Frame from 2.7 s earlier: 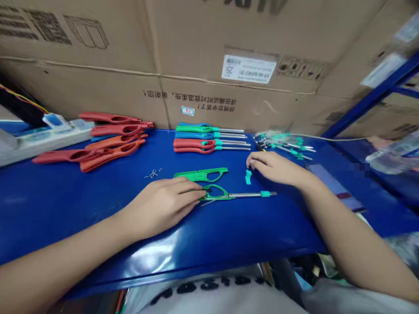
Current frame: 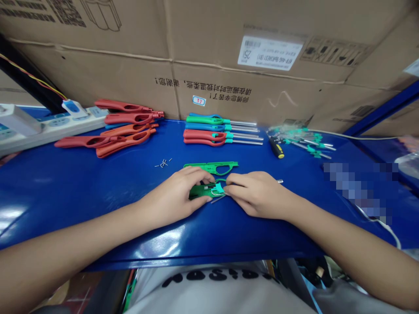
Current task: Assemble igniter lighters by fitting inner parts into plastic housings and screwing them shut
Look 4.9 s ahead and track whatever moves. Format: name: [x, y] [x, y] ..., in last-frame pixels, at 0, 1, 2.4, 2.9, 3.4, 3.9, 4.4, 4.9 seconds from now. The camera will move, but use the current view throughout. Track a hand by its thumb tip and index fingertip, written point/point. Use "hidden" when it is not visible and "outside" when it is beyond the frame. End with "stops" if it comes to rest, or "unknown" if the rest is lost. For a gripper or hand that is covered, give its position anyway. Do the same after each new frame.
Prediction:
green lighter housing with metal nozzle: [208, 190] [220, 188] [219, 188] [221, 188] [220, 189] [220, 190] [212, 193] [210, 190]
left hand: [211, 196]/[215, 186] [209, 199]/[222, 189] [203, 194]/[213, 188] [204, 195]/[215, 189] [204, 194]/[215, 188] [205, 196]/[217, 188] [217, 176]/[222, 165] [214, 174]/[213, 175]
right hand: [231, 193]/[228, 195] [291, 143]/[286, 136] unknown

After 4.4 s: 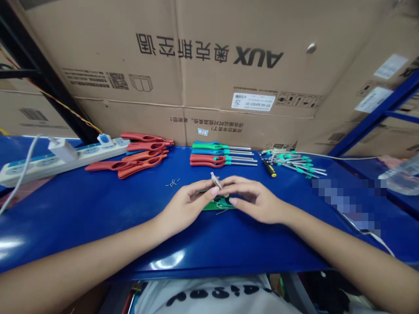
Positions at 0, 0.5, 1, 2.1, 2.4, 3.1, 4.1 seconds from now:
small clear gas tank: [215, 181] [212, 185] [212, 193] [213, 199] stops
left hand: [220, 190]/[224, 183] [217, 189]/[217, 191] [220, 197]/[221, 190] [221, 204]/[219, 193] [220, 201]/[220, 197] stops
right hand: [232, 200]/[218, 196] [228, 214]/[226, 212] [230, 209]/[228, 209] [228, 202]/[231, 200] [228, 202]/[227, 202] [224, 199]/[223, 203] [225, 200]/[226, 204]

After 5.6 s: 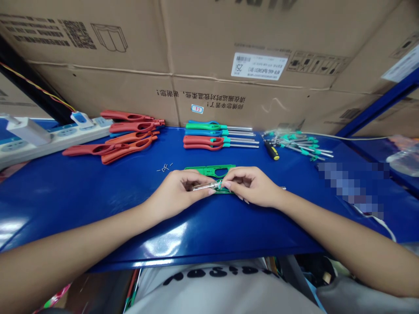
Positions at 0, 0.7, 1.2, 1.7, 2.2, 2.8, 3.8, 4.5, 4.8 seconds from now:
green lighter housing with metal nozzle: [217, 190] [217, 190] [217, 190] [217, 190] [217, 190] [213, 186] [211, 187] [207, 187] [207, 188]
left hand: [216, 191]/[217, 185] [215, 190]/[217, 183] [216, 187]/[217, 181] [217, 187]/[218, 185] [217, 188]/[218, 185] [207, 190]/[206, 186] [202, 187]/[208, 186] stops
right hand: [222, 185]/[224, 188] [222, 182]/[226, 186] [222, 181]/[225, 185] [219, 184]/[226, 188] [220, 185]/[225, 187] [223, 176]/[224, 180] [225, 183]/[216, 183] [226, 195]/[211, 190] [226, 194]/[212, 190]

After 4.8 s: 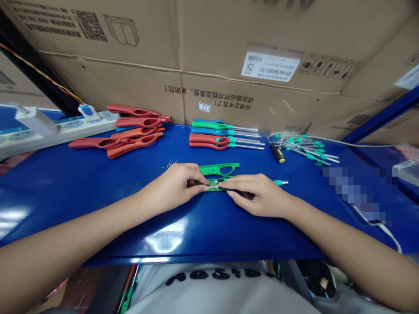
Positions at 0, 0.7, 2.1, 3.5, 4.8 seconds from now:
green lighter housing with metal nozzle: [213, 187] [213, 186] [220, 184] stops
green housing cover half: [215, 169] [215, 169] [215, 169] [224, 161] [224, 162]
left hand: [207, 187]/[212, 187] [207, 186]/[212, 188] [213, 195]/[229, 189] [211, 192]/[226, 189] [209, 194]/[230, 191]
right hand: [232, 194]/[218, 189] [232, 195]/[217, 190] [238, 186]/[237, 186] [245, 175]/[241, 174] [239, 187]/[240, 188]

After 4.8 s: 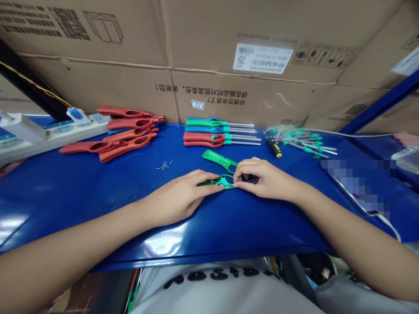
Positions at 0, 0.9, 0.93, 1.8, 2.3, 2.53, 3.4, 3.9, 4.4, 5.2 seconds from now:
green lighter housing with metal nozzle: [219, 183] [217, 185] [217, 185] [218, 184] [217, 184] [215, 185] [213, 187] [213, 188] [213, 189] [216, 182]
green housing cover half: [220, 160] [220, 160] [220, 160] [220, 161] [226, 159] [220, 164] [213, 182] [213, 183] [213, 184] [216, 179]
left hand: [205, 193]/[226, 189] [206, 193]/[227, 189] [206, 193]/[226, 189] [207, 193]/[225, 190] [206, 186]/[219, 179] [200, 176]/[212, 162] [201, 190]/[206, 181] [201, 193]/[205, 183] [201, 192]/[205, 183] [206, 186]/[207, 179]
right hand: [235, 185]/[236, 186] [231, 186]/[236, 187] [231, 186]/[236, 187] [238, 170]/[235, 171] [239, 169]/[243, 170] [238, 160]/[242, 163] [226, 189]/[221, 176] [226, 191]/[222, 179] [225, 192]/[222, 179] [229, 185]/[225, 181]

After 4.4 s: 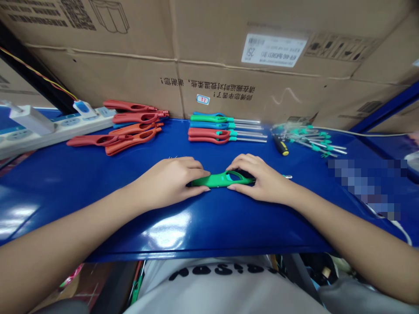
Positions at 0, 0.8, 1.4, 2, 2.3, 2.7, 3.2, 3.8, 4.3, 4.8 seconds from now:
green lighter housing with metal nozzle: [218, 185] [221, 178] [221, 173] [219, 175] [220, 179] [220, 171] [221, 172] [222, 172] [210, 157] [218, 169]
green housing cover half: [218, 180] [221, 176] [221, 171] [219, 173] [220, 177] [220, 168] [221, 169] [221, 171] [210, 156] [218, 167]
teal plastic trigger: hidden hidden [233, 174] hidden hidden hidden hidden hidden hidden [220, 169]
teal nozzle collar: hidden hidden hidden [289, 161] hidden hidden hidden hidden [257, 154] [243, 168]
left hand: [206, 188]/[209, 179] [211, 182]/[212, 175] [213, 180]/[215, 165] [216, 185]/[216, 174] [216, 188]/[217, 178] [212, 181]/[213, 171] [213, 179]/[214, 172] [211, 178]/[213, 171] [200, 164]/[202, 157] [205, 172]/[213, 159]
right hand: [230, 188]/[227, 175] [234, 182]/[230, 177] [237, 170]/[245, 176] [241, 176]/[234, 170] [240, 179]/[237, 177] [245, 169]/[242, 166] [239, 174]/[237, 168] [237, 175]/[238, 168] [258, 156]/[256, 155] [243, 171]/[241, 172]

